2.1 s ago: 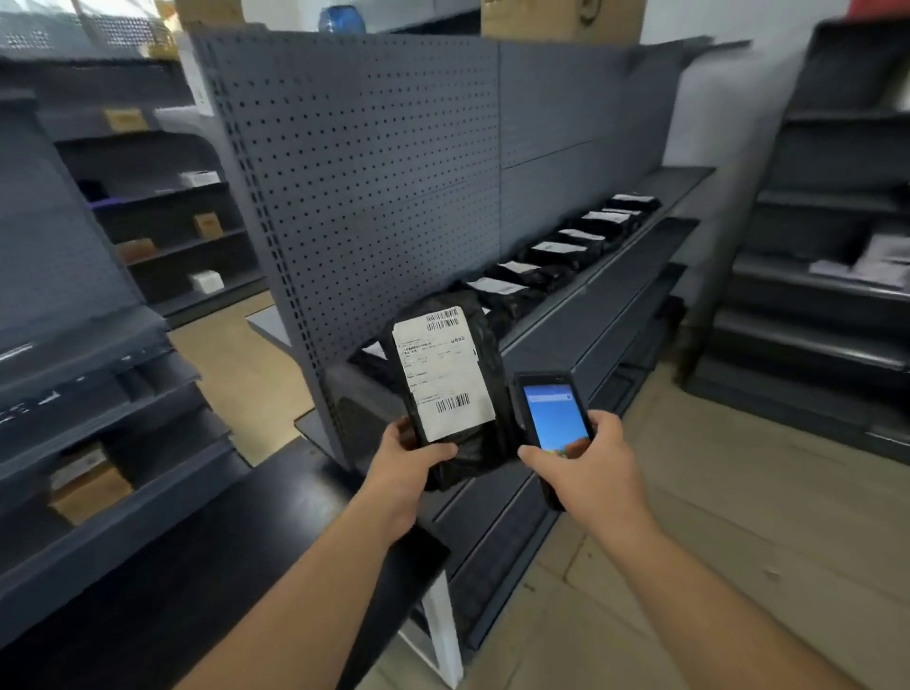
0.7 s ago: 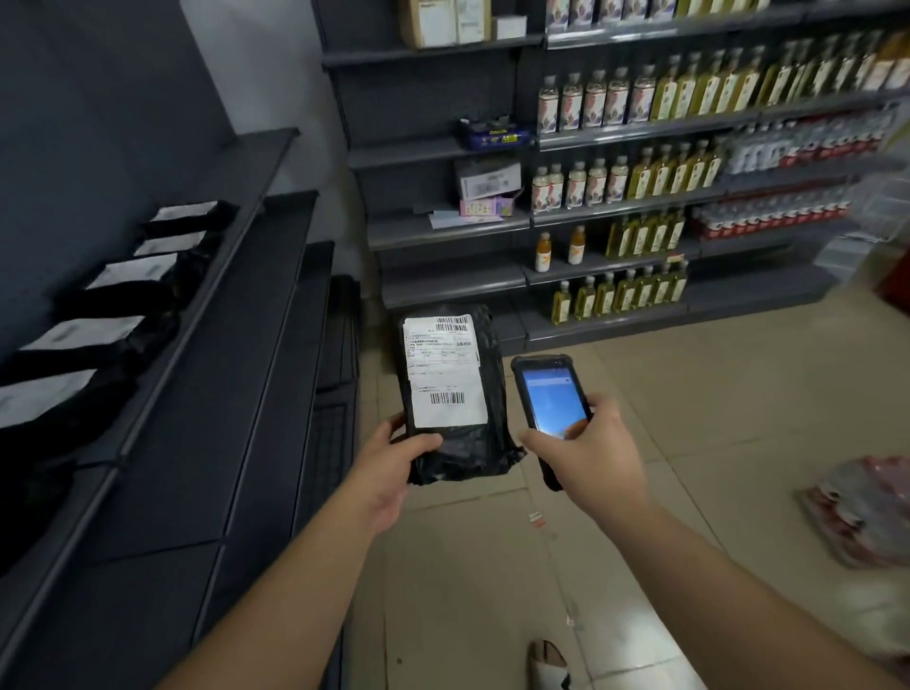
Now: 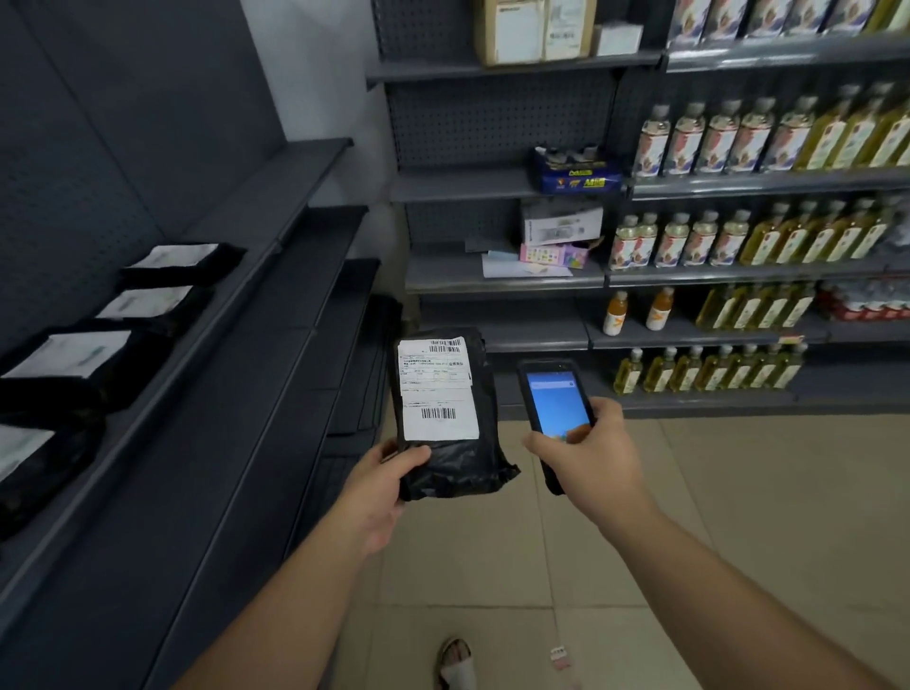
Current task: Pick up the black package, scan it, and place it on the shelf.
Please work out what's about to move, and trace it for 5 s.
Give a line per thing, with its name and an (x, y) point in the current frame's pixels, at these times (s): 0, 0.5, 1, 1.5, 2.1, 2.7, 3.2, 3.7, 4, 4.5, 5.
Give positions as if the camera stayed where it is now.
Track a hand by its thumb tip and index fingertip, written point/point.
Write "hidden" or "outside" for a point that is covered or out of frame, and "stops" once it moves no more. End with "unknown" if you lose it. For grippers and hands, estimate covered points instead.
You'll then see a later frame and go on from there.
black package with white label: (445, 410) (443, 272) (432, 221) (344, 198) (232, 199) (220, 216) (219, 210) (217, 213) (217, 213) hidden hidden
handheld scanner with blue screen: (557, 408) (519, 274) (490, 200) (388, 182) (280, 177) (262, 175) (260, 177) (257, 191) (228, 205) (167, 339) outside
left hand: (431, 454)/(424, 441) (430, 294)/(427, 292) (425, 235)/(417, 237) (342, 213)/(337, 216) (242, 206)/(239, 214) (234, 210)/(226, 234) (229, 209)/(202, 216) (231, 215)/(196, 215) (217, 237)/(174, 240) (184, 393)/(110, 422) outside
right hand: (532, 432)/(585, 397) (496, 281)/(542, 270) (477, 208)/(501, 200) (378, 190)/(398, 181) (273, 188)/(288, 177) (258, 183)/(271, 176) (258, 187)/(264, 178) (260, 204)/(260, 191) (236, 218)/(227, 204) (194, 351)/(152, 335) (123, 680)/outside

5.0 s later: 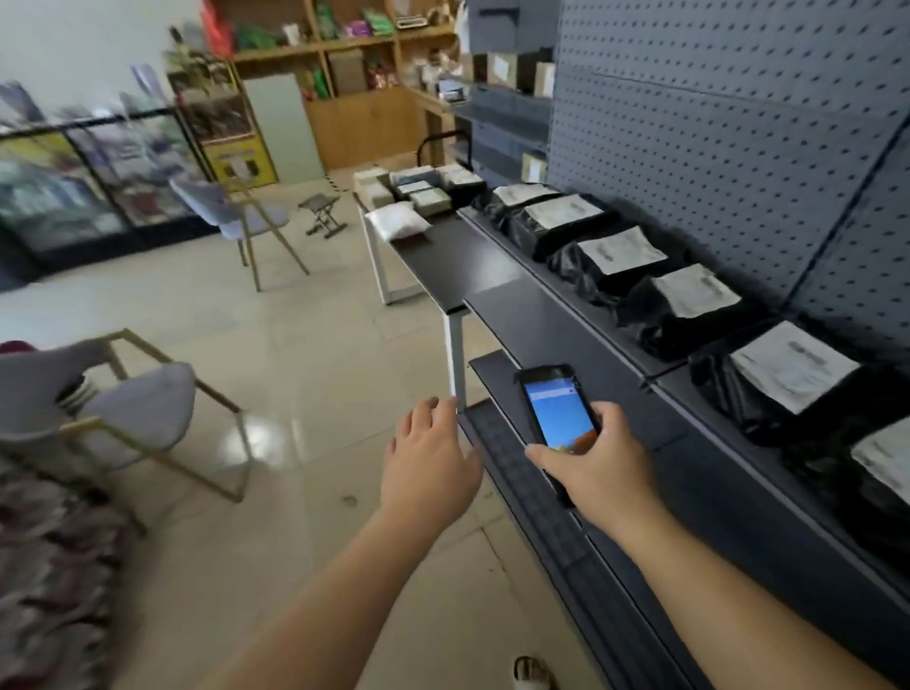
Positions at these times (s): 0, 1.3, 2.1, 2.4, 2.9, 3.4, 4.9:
handheld scanner with blue screen: (559, 414) (340, 238) (321, 180) (313, 165) (356, 155) (410, 152) (455, 192)
left hand: (476, 443)/(452, 394) (293, 254)/(278, 240) (287, 199)/(275, 190) (281, 180)/(272, 171) (328, 161)/(326, 152) (384, 153)/(386, 147) (463, 186)/(457, 185)
right hand: (528, 448)/(578, 414) (327, 249)/(354, 235) (313, 187)/(331, 181) (305, 173)/(322, 166) (345, 161)/(363, 156) (398, 156)/(414, 156) (444, 189)/(459, 197)

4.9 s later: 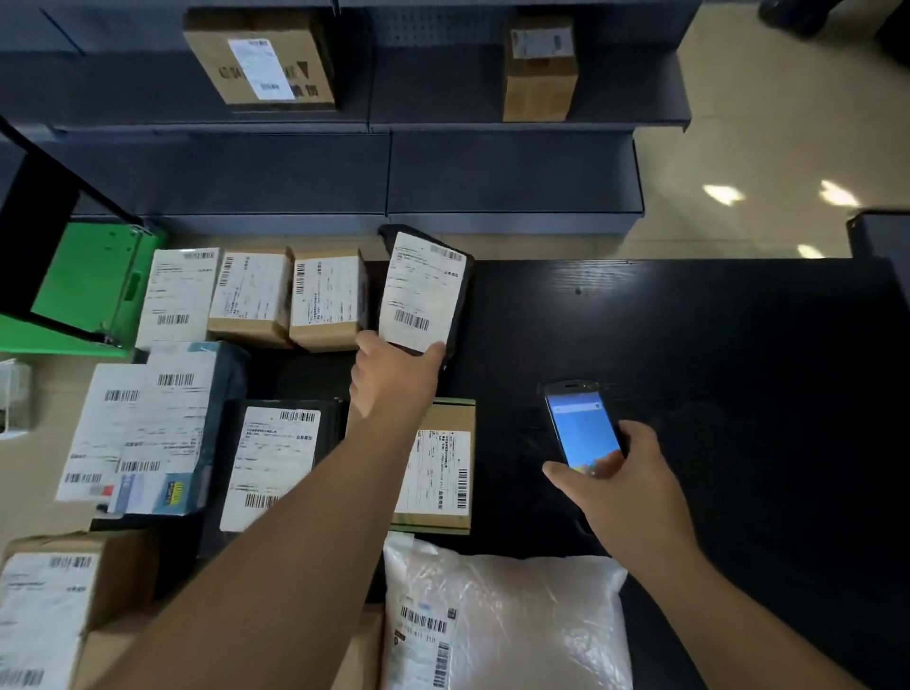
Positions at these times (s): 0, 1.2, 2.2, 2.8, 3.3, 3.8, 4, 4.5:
black package with white label: (425, 293) (525, 364) outside outside (487, 642) (441, 586) (425, 568) (713, 619)
handheld scanner with blue screen: (583, 431) (755, 499) hidden hidden hidden hidden hidden hidden
left hand: (438, 343)/(379, 344) (512, 394)/(456, 314) unknown
right hand: (551, 464)/(606, 427) (702, 569)/(792, 483) unknown

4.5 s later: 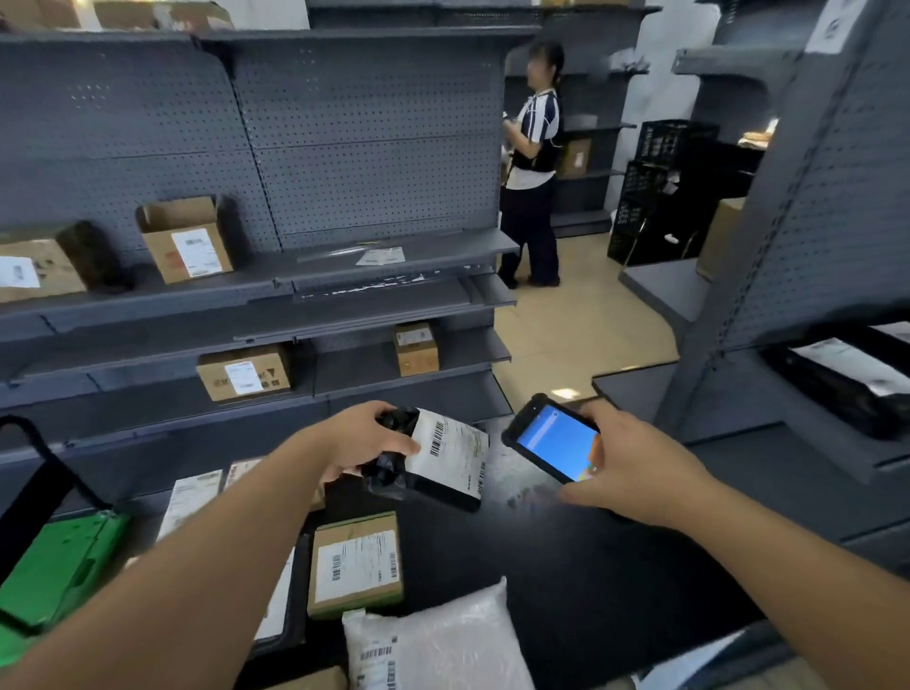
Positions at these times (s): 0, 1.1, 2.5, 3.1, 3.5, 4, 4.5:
black package with white label: (434, 458) outside outside outside outside outside outside
handheld scanner with blue screen: (556, 441) outside outside outside outside outside outside
left hand: (419, 451)/(409, 421) outside outside outside outside outside outside
right hand: (556, 496)/(572, 415) outside outside outside outside outside outside

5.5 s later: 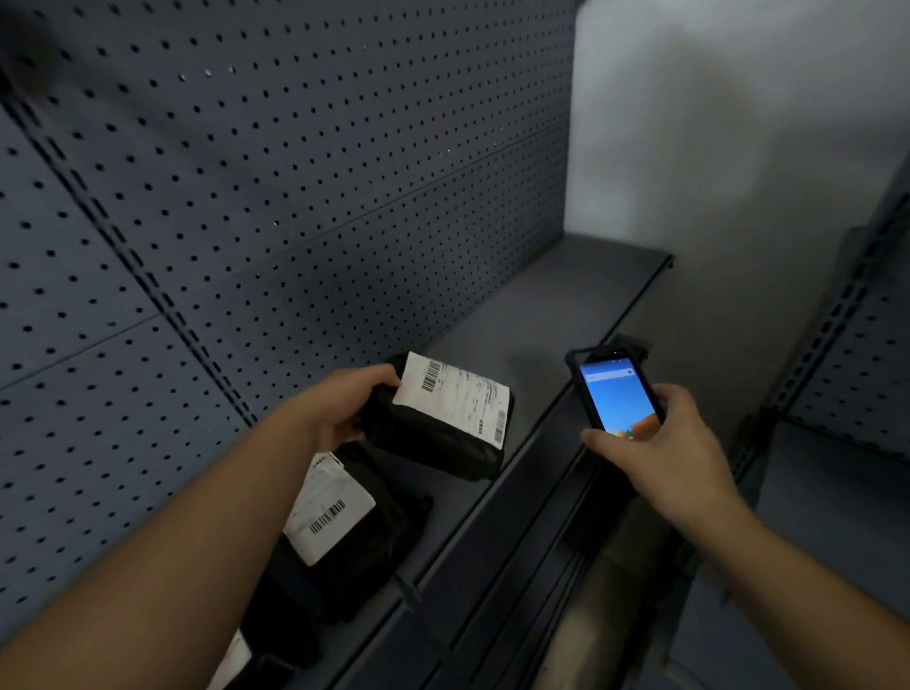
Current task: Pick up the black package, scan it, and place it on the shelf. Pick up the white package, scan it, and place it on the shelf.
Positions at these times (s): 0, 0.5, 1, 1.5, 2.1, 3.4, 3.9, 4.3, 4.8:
black package with white label: (442, 415) (426, 419) (420, 418) (403, 421) (403, 421) hidden hidden hidden hidden
handheld scanner with blue screen: (616, 397) (590, 399) (557, 404) (459, 466) outside hidden hidden hidden hidden
left hand: (400, 383)/(406, 391) (379, 376)/(386, 375) (384, 364)/(376, 346) (344, 462)/(312, 431) outside unknown
right hand: (585, 431)/(644, 390) (560, 432)/(615, 391) (530, 446)/(585, 393) (440, 524)/(482, 448) outside unknown

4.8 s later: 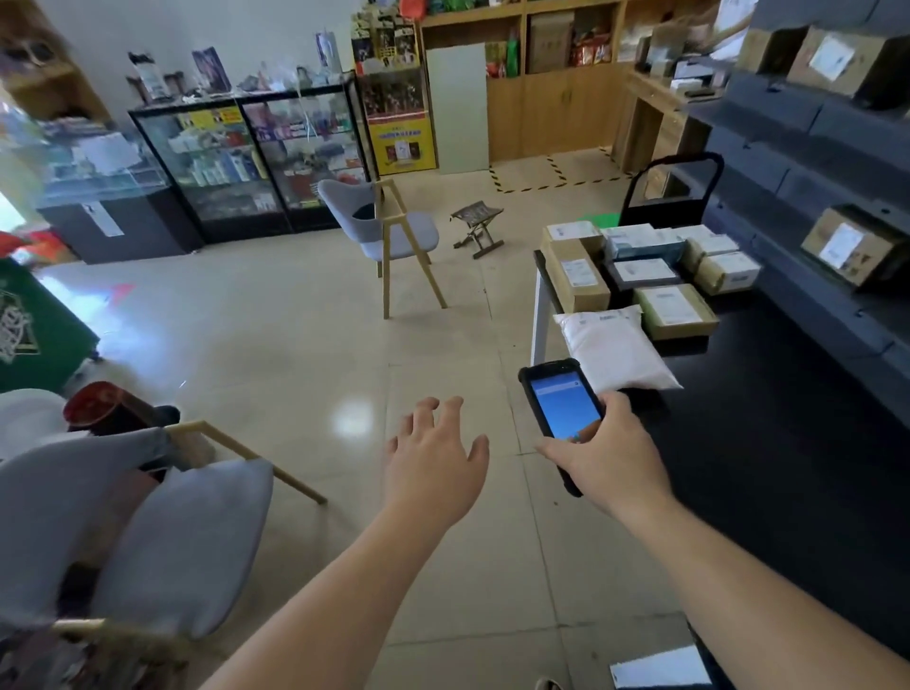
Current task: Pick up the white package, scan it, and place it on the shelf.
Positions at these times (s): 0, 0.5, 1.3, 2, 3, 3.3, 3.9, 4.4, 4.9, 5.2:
white soft package: (616, 350) (616, 350) (616, 350) (605, 345) (612, 345) (622, 334) (717, 297) (740, 285) (744, 289) (747, 290)
handheld scanner with blue screen: (564, 407) (543, 314) (641, 300) (661, 323) (696, 319) (721, 327) (758, 308) (761, 296) stops
left hand: (481, 431)/(455, 392) (483, 327)/(470, 308) (577, 309)/(568, 301) (598, 327)/(581, 340) (611, 327)/(600, 333) (626, 319)/(619, 319) (711, 278)/(718, 274) (735, 266)/(747, 259) (739, 270)/(748, 263) (741, 271)/(750, 265)
right hand: (539, 438)/(588, 404) (522, 330)/(562, 314) (617, 306)/(660, 305) (636, 320)/(681, 334) (662, 316)/(717, 334) (684, 327)/(741, 343) (709, 309)/(768, 335) (716, 297)/(768, 319) (720, 292)/(770, 318) (722, 293)/(773, 317)

